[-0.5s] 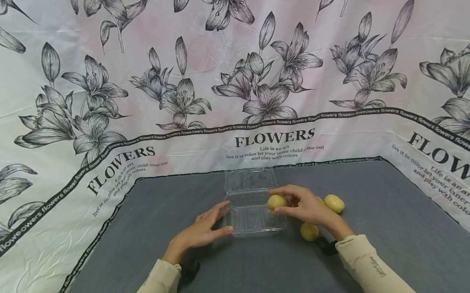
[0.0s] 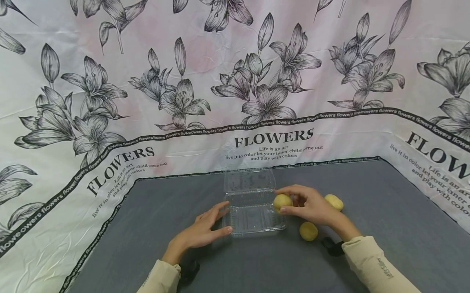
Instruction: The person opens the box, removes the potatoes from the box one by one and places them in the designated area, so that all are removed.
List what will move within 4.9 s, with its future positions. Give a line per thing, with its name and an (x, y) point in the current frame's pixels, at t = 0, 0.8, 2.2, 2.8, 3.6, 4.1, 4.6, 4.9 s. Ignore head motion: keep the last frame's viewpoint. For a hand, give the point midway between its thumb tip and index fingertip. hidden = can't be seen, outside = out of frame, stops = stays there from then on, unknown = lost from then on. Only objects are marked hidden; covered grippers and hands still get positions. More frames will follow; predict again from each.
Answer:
yellow potato: (283, 203) (296, 204) (315, 210) (318, 213) (321, 217) (320, 221) stops
right hand: (281, 201) (295, 202) (313, 206) (317, 207) (318, 213) (318, 215) stops

